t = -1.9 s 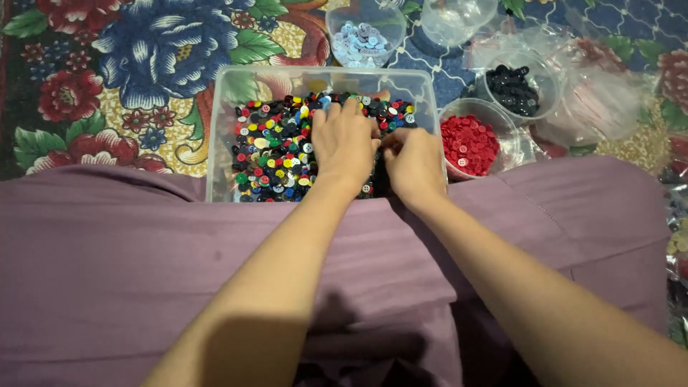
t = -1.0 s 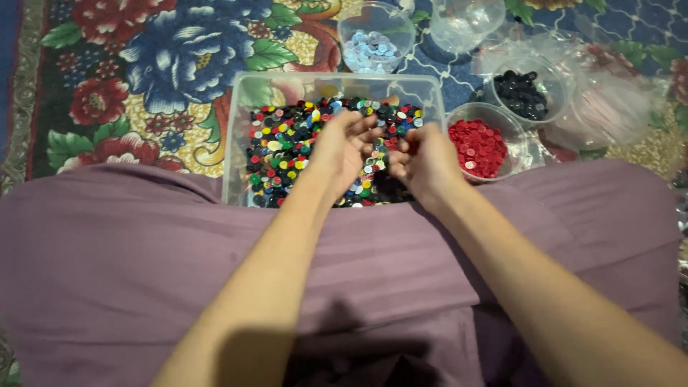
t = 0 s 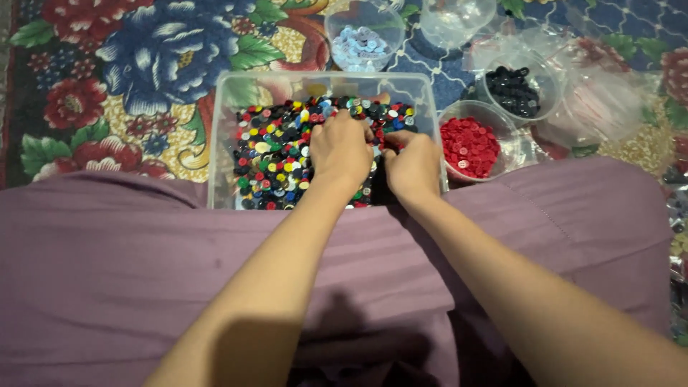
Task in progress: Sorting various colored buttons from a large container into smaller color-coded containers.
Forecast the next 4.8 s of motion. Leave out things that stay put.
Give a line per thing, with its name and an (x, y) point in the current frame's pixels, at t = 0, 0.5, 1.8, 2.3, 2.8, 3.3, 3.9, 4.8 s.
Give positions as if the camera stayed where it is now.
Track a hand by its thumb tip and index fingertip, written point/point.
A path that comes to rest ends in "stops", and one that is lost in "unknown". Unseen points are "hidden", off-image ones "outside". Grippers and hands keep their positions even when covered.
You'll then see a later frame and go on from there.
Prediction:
bunch of red buttons: hidden hidden hidden hidden hidden hidden (390, 147) (417, 160)
left hand: (364, 148)/(366, 147) (371, 152)/(358, 135) (372, 133)/(368, 130) (371, 122)/(367, 123) (327, 126)/(338, 139) (353, 149)/(350, 149) (356, 164)/(356, 165) (366, 158)/(367, 152)
right hand: (389, 151)/(386, 138) (386, 153)/(382, 149) (387, 155)/(389, 141) (391, 157)/(402, 139) (388, 150)/(397, 146) (408, 132)/(397, 146) (400, 135)/(387, 146) (424, 135)/(420, 147)

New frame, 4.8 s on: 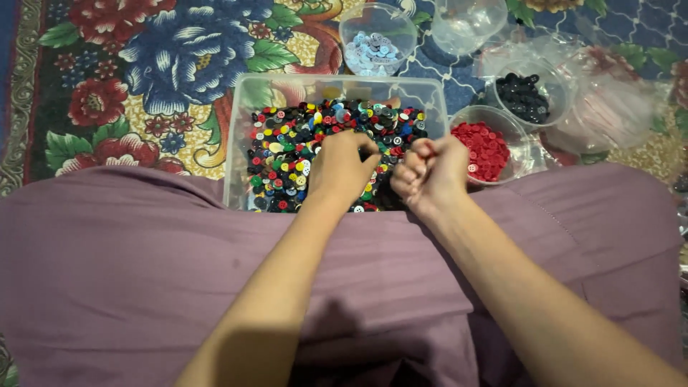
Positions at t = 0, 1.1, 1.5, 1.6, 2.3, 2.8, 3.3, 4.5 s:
left hand: (377, 160)/(378, 154) (381, 145)/(372, 151) (371, 168)/(375, 165) (370, 168)/(375, 165) (375, 172)/(382, 171) (378, 166)/(378, 166) (361, 130)/(369, 132) (319, 141)/(323, 140)
right hand: (434, 138)/(430, 150) (401, 152)/(409, 147) (396, 158)/(402, 150) (396, 158)/(402, 150) (444, 126)/(421, 149) (419, 145)/(406, 149) (409, 167)/(408, 149) (399, 156)/(413, 152)

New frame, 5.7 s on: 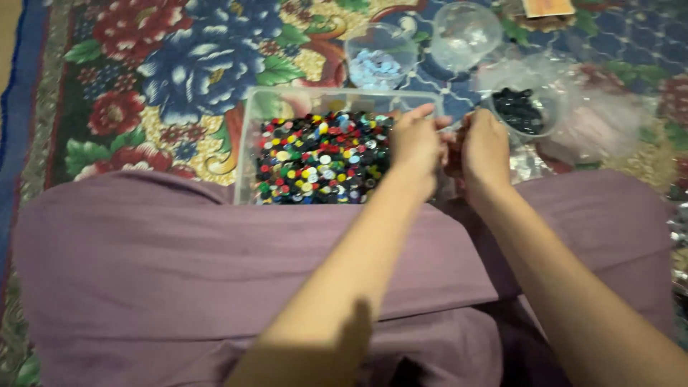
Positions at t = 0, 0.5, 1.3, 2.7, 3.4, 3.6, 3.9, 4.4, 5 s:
left hand: (429, 123)/(426, 112) (508, 65)/(543, 101) (314, 128)/(314, 108) (337, 190)/(334, 180) (287, 178)/(286, 165) (283, 171)/(289, 168) (275, 192)/(271, 177) stops
right hand: (473, 116)/(458, 124) (558, 84)/(535, 92) (486, 109)/(471, 124) (382, 163)/(369, 160) (380, 164)/(378, 156) (358, 180)/(350, 172) (317, 197)/(309, 193) (314, 166)/(317, 165) (304, 196)/(299, 189)

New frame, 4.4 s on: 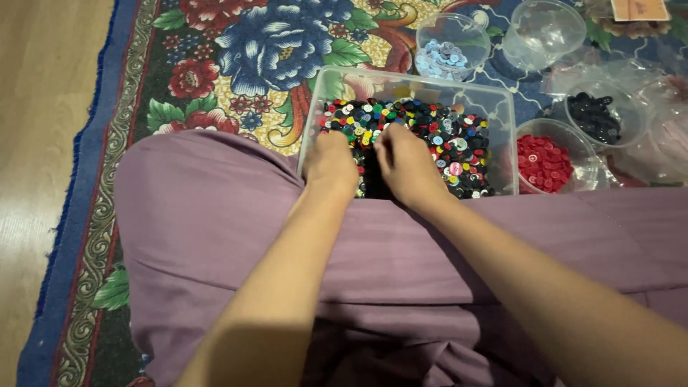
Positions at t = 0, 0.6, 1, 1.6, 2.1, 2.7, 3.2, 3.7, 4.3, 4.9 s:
bunch of red buttons: hidden (374, 165) hidden hidden hidden hidden (474, 144) hidden hidden (456, 132)
left hand: (335, 167)/(334, 154) (336, 165)/(337, 154) (336, 162)/(335, 150) (375, 153)/(366, 144) (366, 179)/(353, 165) (378, 148)/(385, 160) (425, 111)/(420, 130) (418, 145)/(420, 151) (426, 149)/(422, 140) (425, 128)/(427, 134)
right hand: (378, 148)/(380, 148) (363, 177)/(358, 170) (371, 166)/(368, 165) (460, 129)/(453, 115) (443, 160)/(442, 147) (446, 154)/(442, 150) (477, 132)/(466, 124) (439, 158)/(440, 140) (435, 161)/(436, 151) (463, 130)/(454, 130)

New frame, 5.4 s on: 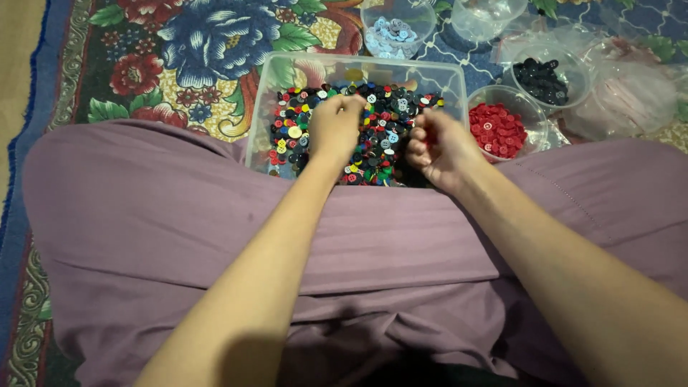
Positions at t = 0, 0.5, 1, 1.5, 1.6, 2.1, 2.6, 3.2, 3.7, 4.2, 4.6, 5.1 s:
bunch of red buttons: hidden hidden hidden (400, 111) (405, 112) (432, 119) hidden hidden hidden hidden hidden hidden
bunch of red buttons: hidden hidden hidden hidden hidden (346, 103) hidden hidden (337, 117) hidden hidden hidden
left hand: (359, 101)/(363, 105) (371, 116)/(376, 113) (341, 102)/(352, 114) (372, 119)/(375, 114) (372, 118)/(374, 116) (342, 92)/(348, 99) (370, 137)/(376, 136) (370, 136)/(373, 134) (336, 99)/(335, 105) (350, 138)/(354, 133) (348, 129)/(349, 131) (355, 118)/(357, 135)
right hand: (424, 111)/(419, 120) (395, 118)/(394, 106) (384, 129)/(381, 121) (400, 114)/(404, 110) (401, 107)/(402, 113) (434, 102)/(430, 117) (387, 136)/(387, 128) (387, 135)/(383, 127) (408, 99)/(408, 127) (379, 145)/(379, 136) (406, 122)/(401, 130) (392, 116)/(386, 124)

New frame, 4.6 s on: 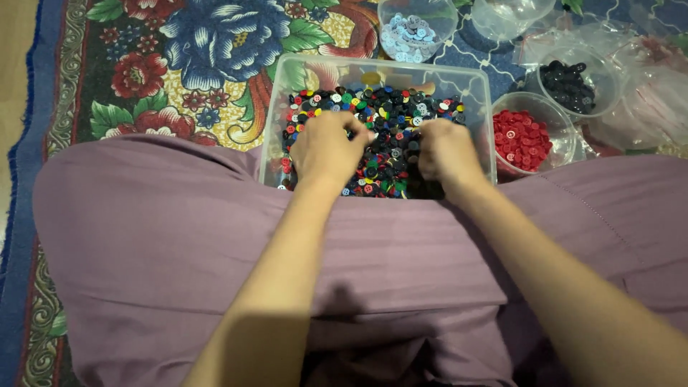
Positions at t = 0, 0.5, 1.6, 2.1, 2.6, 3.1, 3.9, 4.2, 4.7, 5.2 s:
bunch of red buttons: hidden hidden (461, 124) hidden hidden hidden (473, 136) (445, 132) hidden hidden
left hand: (362, 138)/(363, 139) (370, 125)/(371, 143) (393, 104)/(396, 115) (386, 118)/(399, 132) (394, 126)/(391, 127) (399, 97)/(398, 123) (399, 89)/(395, 109) (387, 80)/(400, 82) (408, 97)/(408, 98) (403, 77)/(402, 92)
right hand: (425, 129)/(420, 138) (411, 124)/(403, 132) (456, 104)/(462, 113) (431, 142)/(427, 137) (447, 113)/(443, 126) (432, 141)/(437, 154) (477, 107)/(474, 121) (457, 127)/(443, 128) (437, 127)/(440, 124) (456, 124)/(453, 130)

